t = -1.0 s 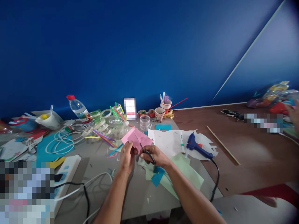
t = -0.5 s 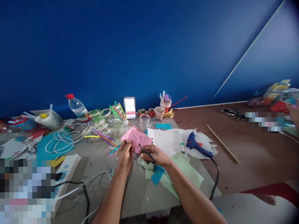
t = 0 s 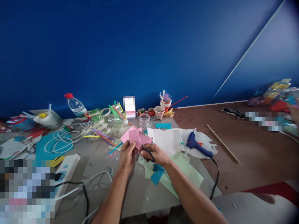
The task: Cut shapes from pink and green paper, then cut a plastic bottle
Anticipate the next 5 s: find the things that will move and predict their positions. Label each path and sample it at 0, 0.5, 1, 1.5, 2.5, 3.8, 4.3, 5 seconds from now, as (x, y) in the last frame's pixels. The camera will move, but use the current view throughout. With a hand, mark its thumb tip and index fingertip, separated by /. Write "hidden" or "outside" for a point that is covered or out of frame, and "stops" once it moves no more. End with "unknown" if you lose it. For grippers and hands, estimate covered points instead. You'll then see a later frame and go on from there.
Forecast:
black-handled scissors: (145, 149) (145, 149) (145, 149) (145, 149) (141, 155) stops
left hand: (136, 142)/(133, 145) (138, 143)/(137, 146) (137, 142)/(136, 146) (137, 142)/(135, 147) (118, 138)/(118, 140) (123, 138)/(121, 144) (127, 138)/(125, 145) (127, 138)/(124, 145)
right hand: (139, 154)/(140, 154) (139, 154)/(141, 155) (138, 153)/(141, 155) (138, 154)/(142, 154) (137, 162)/(142, 161) stops

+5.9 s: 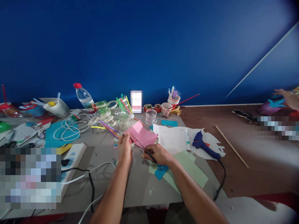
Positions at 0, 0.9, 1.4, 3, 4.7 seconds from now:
left hand: (130, 132)/(129, 136) (129, 131)/(128, 137) (131, 132)/(129, 138) (137, 133)/(135, 140) unknown
right hand: (142, 157)/(147, 158) (141, 157)/(146, 158) (141, 157)/(146, 157) (142, 153)/(148, 153) (144, 152)/(150, 153)

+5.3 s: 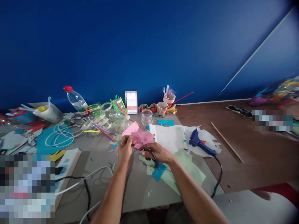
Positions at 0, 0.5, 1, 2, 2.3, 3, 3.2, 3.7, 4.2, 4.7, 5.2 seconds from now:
left hand: (133, 135)/(132, 139) (132, 135)/(131, 139) (137, 137)/(136, 141) (137, 137)/(137, 140) (140, 139)/(139, 144) (144, 141)/(140, 147) (144, 141)/(141, 146) (144, 141)/(141, 146) (141, 140)/(138, 146) stops
right hand: (140, 156)/(139, 153) (145, 155)/(143, 153) (143, 155)/(150, 156) (144, 154)/(150, 155) (144, 153)/(149, 154) (144, 151)/(148, 154) (144, 151)/(148, 154) (143, 151)/(148, 155) (143, 152)/(147, 152) (142, 150)/(148, 151) (142, 149)/(146, 150)

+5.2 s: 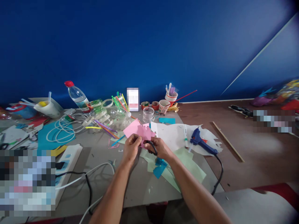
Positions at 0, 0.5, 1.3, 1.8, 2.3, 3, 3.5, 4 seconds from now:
black-handled scissors: (149, 143) (149, 143) (145, 146) (144, 148) (145, 146) stops
left hand: (142, 136)/(140, 142) (139, 135)/(137, 140) (126, 131)/(124, 134) (124, 131)/(122, 134) (126, 130)/(126, 131) (130, 131)/(129, 136) (128, 131)/(129, 136) (131, 133)/(132, 138)
right hand: (144, 147)/(147, 148) (142, 147)/(150, 148) (141, 151)/(144, 152) (141, 155)/(143, 154) (141, 152)/(144, 152) (141, 153)/(144, 153) (141, 153)/(143, 153) (143, 151)/(145, 152)

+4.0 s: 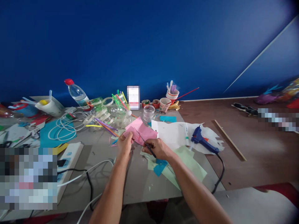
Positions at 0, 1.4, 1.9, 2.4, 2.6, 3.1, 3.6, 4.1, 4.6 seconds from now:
black-handled scissors: (146, 144) (147, 144) (154, 138) (157, 132) (157, 132) (149, 142) (146, 143) stops
right hand: (143, 149)/(146, 150) (143, 150)/(148, 151) (147, 139)/(149, 141) (156, 130)/(151, 135) (154, 131)/(151, 136) (143, 147)/(147, 146) (143, 149)/(145, 146) (142, 148)/(146, 147) (142, 147)/(147, 149)

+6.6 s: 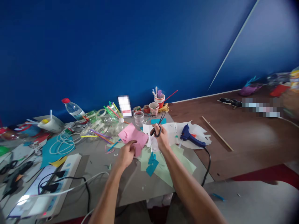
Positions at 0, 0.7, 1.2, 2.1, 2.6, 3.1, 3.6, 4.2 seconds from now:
black-handled scissors: (158, 127) (159, 127) (158, 127) (155, 128) (155, 128) (152, 129) (151, 130) (157, 129)
pink paper sheet: (134, 136) (134, 136) (134, 136) (135, 137) (114, 127) (129, 128) (122, 129) (133, 135)
small pink paper cutout: (136, 149) (134, 164) (130, 164) stops
left hand: (133, 147)/(137, 141) (129, 158)/(136, 152) (122, 150)/(125, 144) (123, 135)/(123, 131) (118, 129)/(114, 129) (126, 137)/(129, 131) (119, 138)/(122, 130) (124, 137)/(127, 132)
right hand: (156, 123)/(153, 130) (157, 123)/(153, 128) (155, 124)/(153, 130) (150, 127)/(150, 130) (150, 127)/(149, 130) (152, 126)/(143, 130) (155, 129)/(143, 127) (155, 130)/(150, 123)

